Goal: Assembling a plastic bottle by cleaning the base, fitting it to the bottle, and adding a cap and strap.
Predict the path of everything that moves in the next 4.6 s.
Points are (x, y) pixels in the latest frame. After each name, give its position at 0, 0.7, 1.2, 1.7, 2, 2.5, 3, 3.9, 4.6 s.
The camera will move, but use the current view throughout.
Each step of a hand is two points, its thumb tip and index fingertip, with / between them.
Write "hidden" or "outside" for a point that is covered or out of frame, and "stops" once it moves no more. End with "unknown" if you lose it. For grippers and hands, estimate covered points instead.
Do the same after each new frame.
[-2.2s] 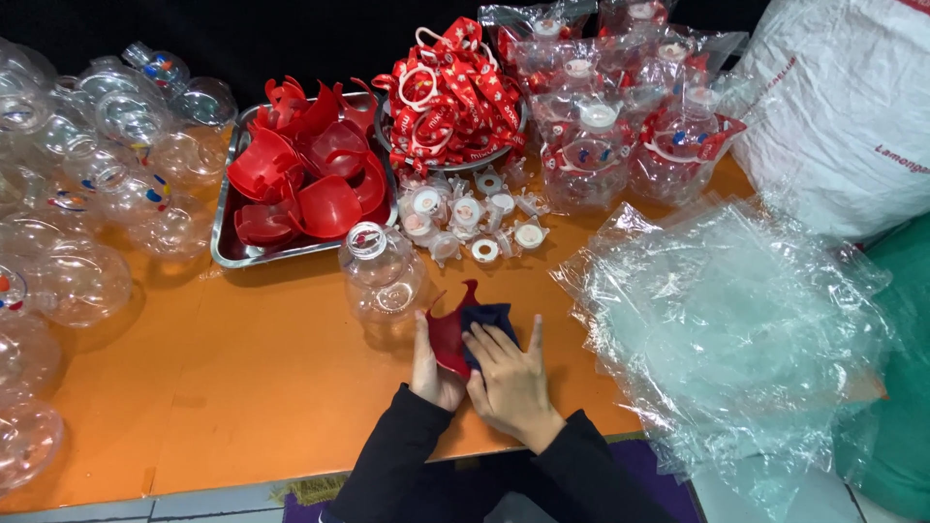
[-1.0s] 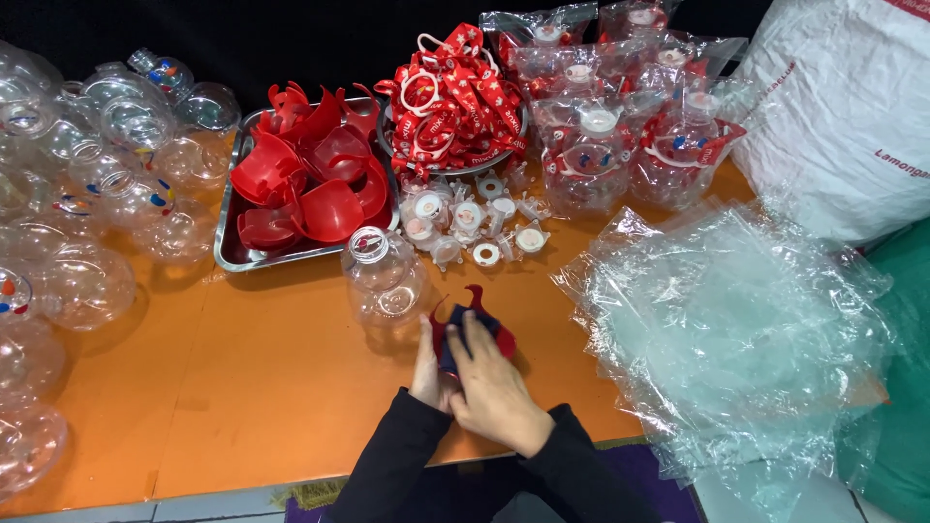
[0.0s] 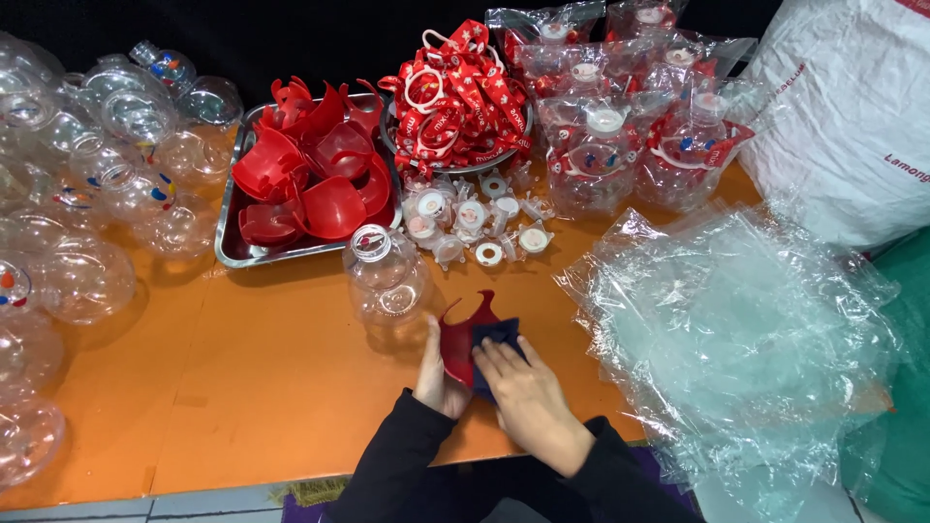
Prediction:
dark blue cloth: (496, 343) (500, 336) (497, 343) (487, 343) (489, 325) (505, 331) (498, 343) (514, 319) (474, 348)
left hand: (428, 315)/(479, 302) (429, 315)/(480, 302) (426, 318)/(473, 304) (424, 321)/(480, 309) (424, 320)/(472, 309) (428, 316)/(485, 302) (429, 318)/(482, 308) (429, 325)/(445, 303) (430, 330)/(462, 313)
right hand: (500, 394)/(476, 351) (508, 379)/(482, 345) (496, 390)/(479, 352) (499, 405)/(466, 363) (489, 382)/(465, 335) (511, 379)/(483, 340) (507, 399)/(476, 359) (525, 353)/(493, 315) (504, 391)/(449, 360)

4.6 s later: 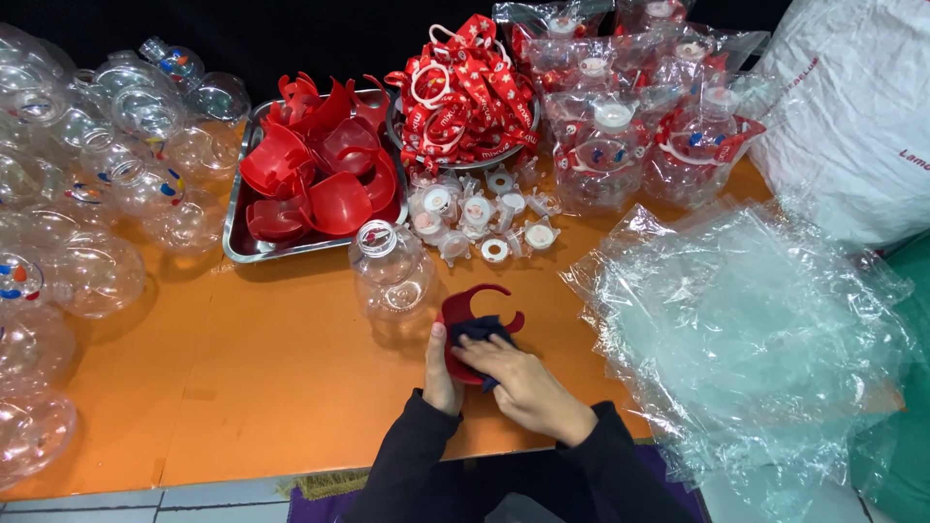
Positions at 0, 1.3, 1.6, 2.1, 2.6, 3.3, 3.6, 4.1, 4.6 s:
dark blue cloth: (478, 341) (468, 351) (450, 331) (460, 334) (482, 338) (466, 339) (492, 367) (553, 276) (517, 296)
left hand: (435, 323)/(466, 307) (430, 322)/(457, 302) (421, 325)/(452, 300) (428, 328)/(457, 310) (428, 332)/(446, 314) (422, 323)/(472, 312) (424, 321)/(467, 303) (396, 318)/(437, 306) (407, 326)/(448, 308)
right hand: (508, 384)/(454, 353) (506, 375)/(443, 344) (456, 369)/(434, 316) (458, 375)/(445, 321) (481, 397)/(459, 331) (488, 384)/(446, 333) (527, 399)/(469, 364) (528, 307)/(544, 254) (497, 326)/(486, 298)

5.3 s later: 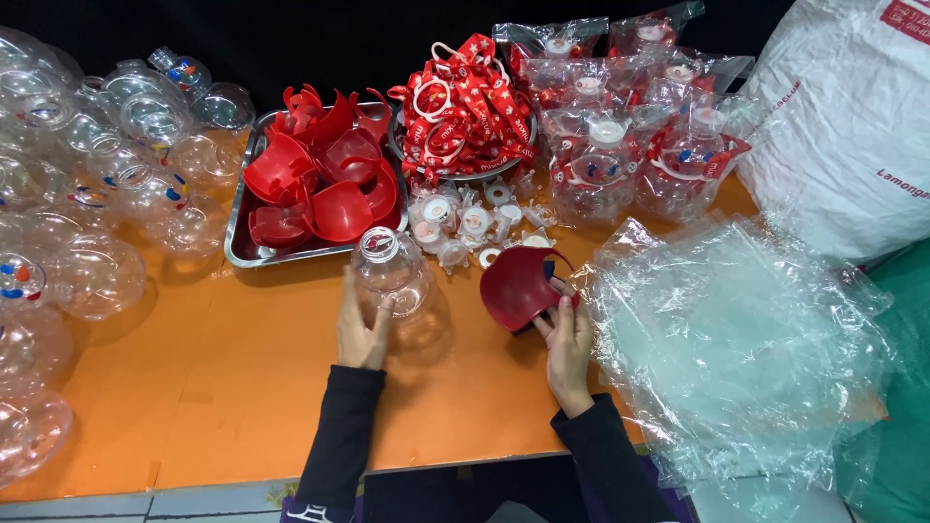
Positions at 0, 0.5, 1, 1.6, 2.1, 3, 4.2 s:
red plastic base piece: (519, 286) (518, 283) (523, 278) (472, 286) (472, 284) (460, 294) (465, 290)
clear plastic bottle: (391, 279) (421, 297) (456, 318) (466, 331) (468, 337) (475, 348) (472, 337)
left hand: (389, 299)/(352, 264) (427, 327)/(379, 279) (454, 365)/(425, 297) (465, 381)/(440, 305) (466, 386)/(443, 309) (487, 401)/(453, 303) (482, 384)/(445, 323)
right hand: (567, 299)/(554, 280) (553, 306)/(547, 288) (561, 301)/(553, 286) (507, 293)/(486, 269) (497, 292)/(504, 259) (484, 305)/(471, 269) (488, 303)/(483, 271)

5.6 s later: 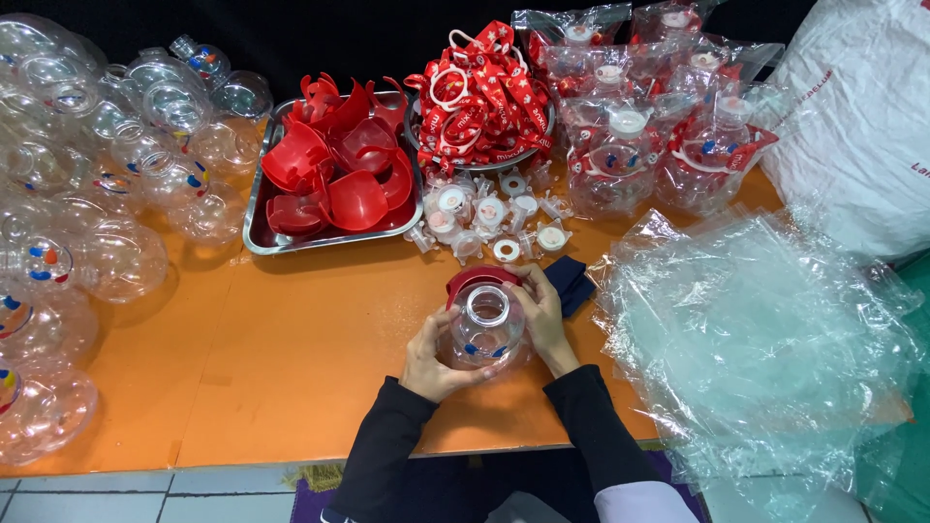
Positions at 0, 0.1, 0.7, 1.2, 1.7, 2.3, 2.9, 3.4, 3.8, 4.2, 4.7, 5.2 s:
red plastic base piece: (481, 283) (481, 284) (477, 286) (478, 286) (474, 305) (465, 305) (469, 305) (469, 305) (468, 302) (467, 300) stops
clear plastic bottle: (485, 328) (485, 329) (484, 328) (484, 329) (480, 315) (469, 314) (472, 312) (472, 311) (471, 308) stops
left hand: (496, 374)/(458, 313) (496, 374)/(459, 314) (495, 373)/(456, 319) (497, 371)/(453, 318) (486, 354)/(441, 317) (480, 351)/(431, 294) (487, 360)/(438, 291) (487, 355)/(440, 288) (487, 349)/(442, 285) (480, 351)/(434, 284) (497, 307)/(445, 251) (493, 311)/(451, 265)
right hand: (505, 283)/(503, 271) (506, 285)/(504, 272) (507, 290)/(501, 272) (508, 289)/(503, 275) (518, 279)/(494, 279) (505, 329)/(507, 299) (476, 364)/(512, 289) (487, 357)/(509, 292) (546, 261)/(555, 240) (524, 257)/(536, 247) (540, 250)/(533, 243) (541, 257)/(523, 248)

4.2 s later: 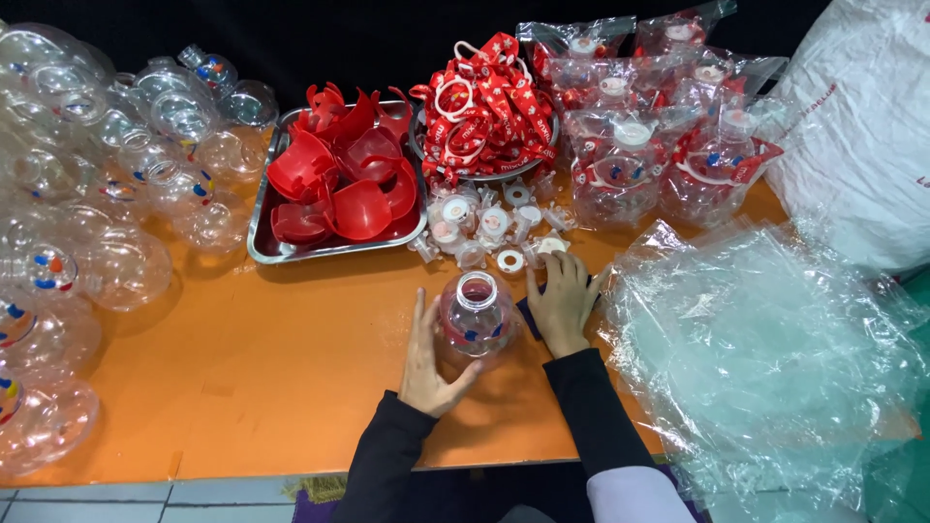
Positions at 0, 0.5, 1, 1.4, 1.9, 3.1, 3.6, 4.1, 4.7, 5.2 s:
white and clear cap: (551, 248) (551, 248) (551, 248) (551, 248) (553, 245) (474, 280) (475, 281) (475, 281) (476, 284) (479, 289)
left hand: (485, 363)/(440, 295) (503, 319)/(451, 262) (499, 322)/(457, 276) (500, 329)/(461, 279) (504, 321)/(464, 275) stops
right hand: (529, 268)/(541, 257) (545, 261)/(538, 254) (546, 268)/(529, 259) (549, 273)/(556, 250) (551, 258)/(553, 254) (485, 297)/(458, 282) (483, 303)/(459, 287) (486, 306)/(456, 290) (493, 297)/(463, 289) (498, 294)/(467, 295)

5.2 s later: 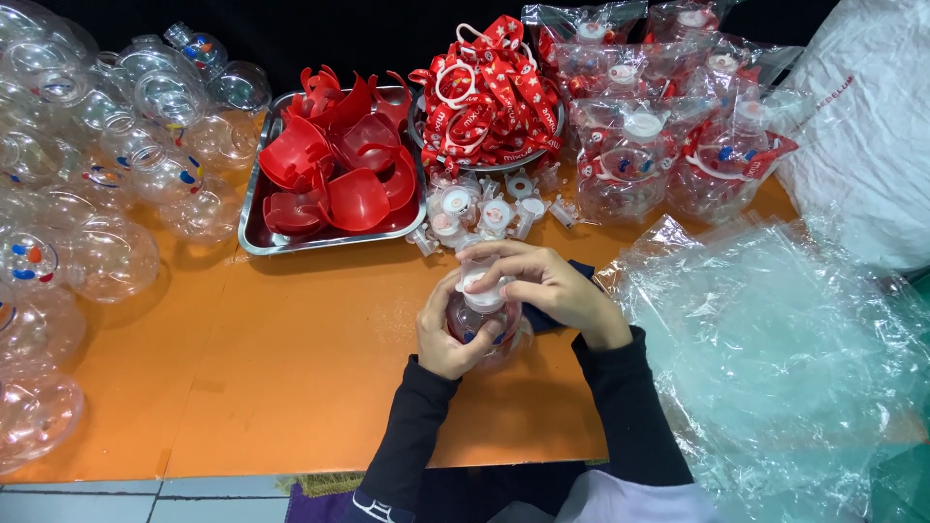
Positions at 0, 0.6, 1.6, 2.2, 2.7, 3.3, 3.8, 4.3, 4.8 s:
white and clear cap: (484, 286) (484, 290) (484, 283) (553, 243) (565, 236) stops
white and clear cap: (496, 214) (496, 214) (496, 214) (496, 214) (496, 214) (494, 215) (485, 192) (475, 289) (480, 296)
left hand: (501, 321)/(473, 274) (504, 326)/(475, 275) (500, 321)/(468, 276) (503, 332)/(474, 277) (498, 346)/(473, 268) (495, 235)/(494, 189) (501, 208)/(495, 162) (489, 306)/(483, 272) (492, 323)/(482, 282)
right hand: (504, 292)/(471, 293) (500, 301)/(470, 295) (457, 297)/(475, 280) (537, 245)/(541, 231) (525, 243)/(537, 224) (515, 254)/(514, 239) (522, 250)/(522, 234) (543, 271)/(527, 243) (506, 341)/(501, 288)

